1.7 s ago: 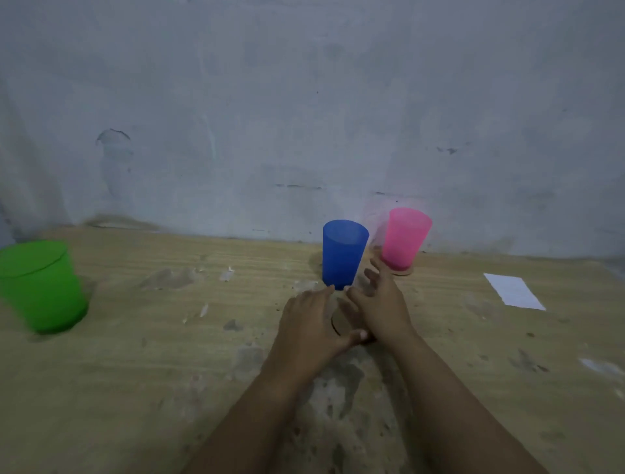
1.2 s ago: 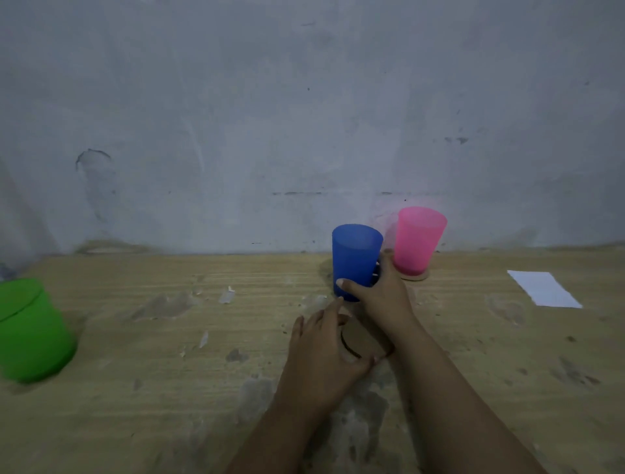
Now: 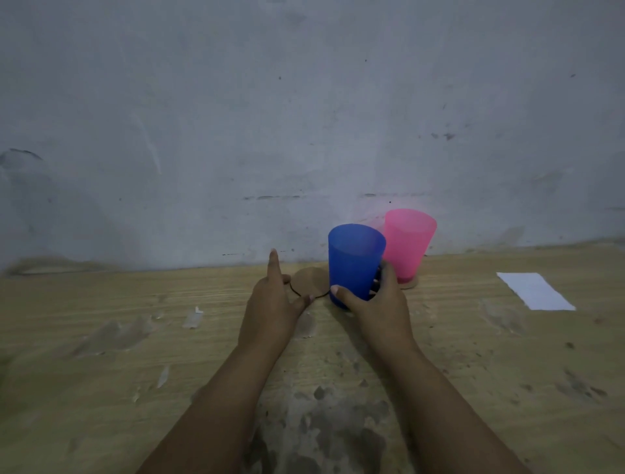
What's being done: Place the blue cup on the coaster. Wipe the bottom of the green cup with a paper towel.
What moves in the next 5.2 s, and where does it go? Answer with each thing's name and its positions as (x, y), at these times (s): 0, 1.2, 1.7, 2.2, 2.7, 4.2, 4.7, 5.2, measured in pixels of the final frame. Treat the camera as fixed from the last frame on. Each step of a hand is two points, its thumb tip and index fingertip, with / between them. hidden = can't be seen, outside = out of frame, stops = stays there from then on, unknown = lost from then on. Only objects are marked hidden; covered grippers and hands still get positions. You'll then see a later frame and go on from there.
blue plastic cup: (354, 265) (307, 256) stops
white paper towel: (536, 291) (536, 291) (536, 291) (535, 289) (549, 294) (36, 351) (25, 349) outside
left hand: (313, 291)/(267, 243) (306, 299)/(274, 262) (467, 322)/(472, 303) (539, 303)/(532, 293) (536, 290)/(540, 298) outside outside outside
right hand: (333, 285)/(363, 259) (313, 284)/(341, 244) (495, 305)/(484, 297) (555, 314)/(543, 296) (558, 302)/(552, 277) (39, 367)/(60, 337) (37, 361)/(41, 326) outside

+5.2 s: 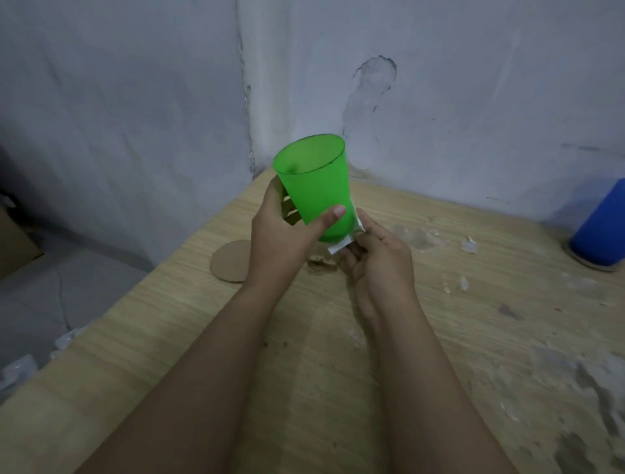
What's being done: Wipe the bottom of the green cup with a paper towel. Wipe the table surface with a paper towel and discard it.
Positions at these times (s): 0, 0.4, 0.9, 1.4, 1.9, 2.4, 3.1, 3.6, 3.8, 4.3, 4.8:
white paper towel: (349, 236) (340, 242) (358, 227) (366, 222) (369, 228) (375, 223) (377, 242) (361, 237) (358, 235) (367, 231) (354, 245)
green plastic cup: (318, 188) (322, 186) (312, 188) (309, 186) (297, 197) stops
left hand: (342, 208)/(304, 173) (348, 208)/(305, 168) (341, 207)/(298, 171) (337, 206)/(291, 173) (313, 215)/(275, 185) (323, 216)/(331, 212) (345, 229)/(356, 224) (349, 229)/(345, 207) (342, 223)/(336, 205) (335, 245)/(344, 236) (338, 339)/(340, 283)
right hand: (351, 237)/(349, 213) (341, 244)/(327, 224) (360, 236)/(352, 217) (367, 240)/(362, 219) (378, 243)/(370, 216) (388, 234)/(377, 206) (400, 247)/(382, 233) (376, 240)/(371, 228) (357, 257)/(347, 235) (367, 238)/(363, 228) (368, 251)/(357, 237)

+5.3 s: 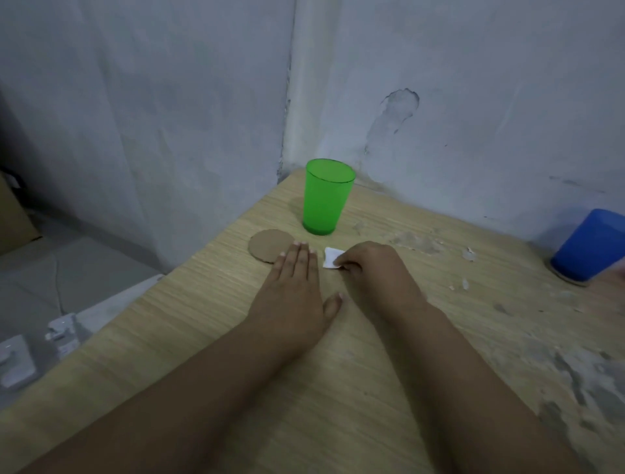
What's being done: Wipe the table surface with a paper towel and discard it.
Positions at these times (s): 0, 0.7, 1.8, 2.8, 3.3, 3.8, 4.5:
white paper towel: (335, 258) (356, 250) (334, 253) (363, 262) (360, 238) (344, 245) (336, 249)
left hand: (340, 289)/(311, 241) (342, 284)/(310, 239) (348, 292)/(326, 247) stops
right hand: (344, 267)/(334, 259) (363, 259)/(365, 267) (343, 261)/(338, 262) (364, 277)/(356, 274) (358, 251)/(348, 238) (344, 260)/(332, 241) (340, 263)/(331, 257)

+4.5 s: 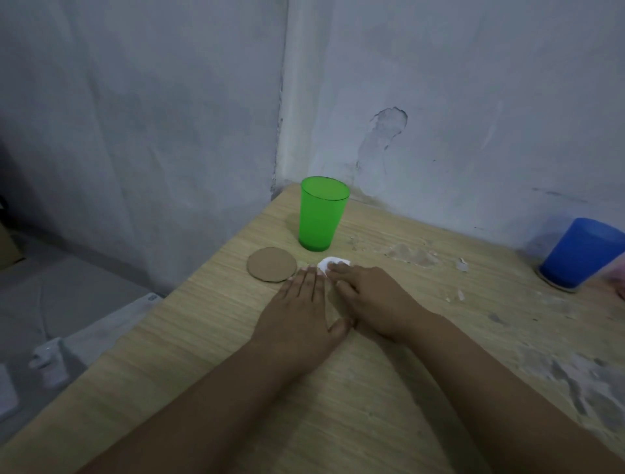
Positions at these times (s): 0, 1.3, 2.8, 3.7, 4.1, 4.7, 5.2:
white paper towel: (333, 265) (359, 263) (355, 273) (580, 301) outside hidden hidden
left hand: (349, 309)/(321, 259) (349, 310)/(318, 259) (350, 311)/(318, 259) (550, 304)/(568, 298) outside unknown
right hand: (338, 279)/(328, 273) (363, 271)/(350, 265) (359, 282)/(345, 266) (589, 297)/(587, 288) outside unknown

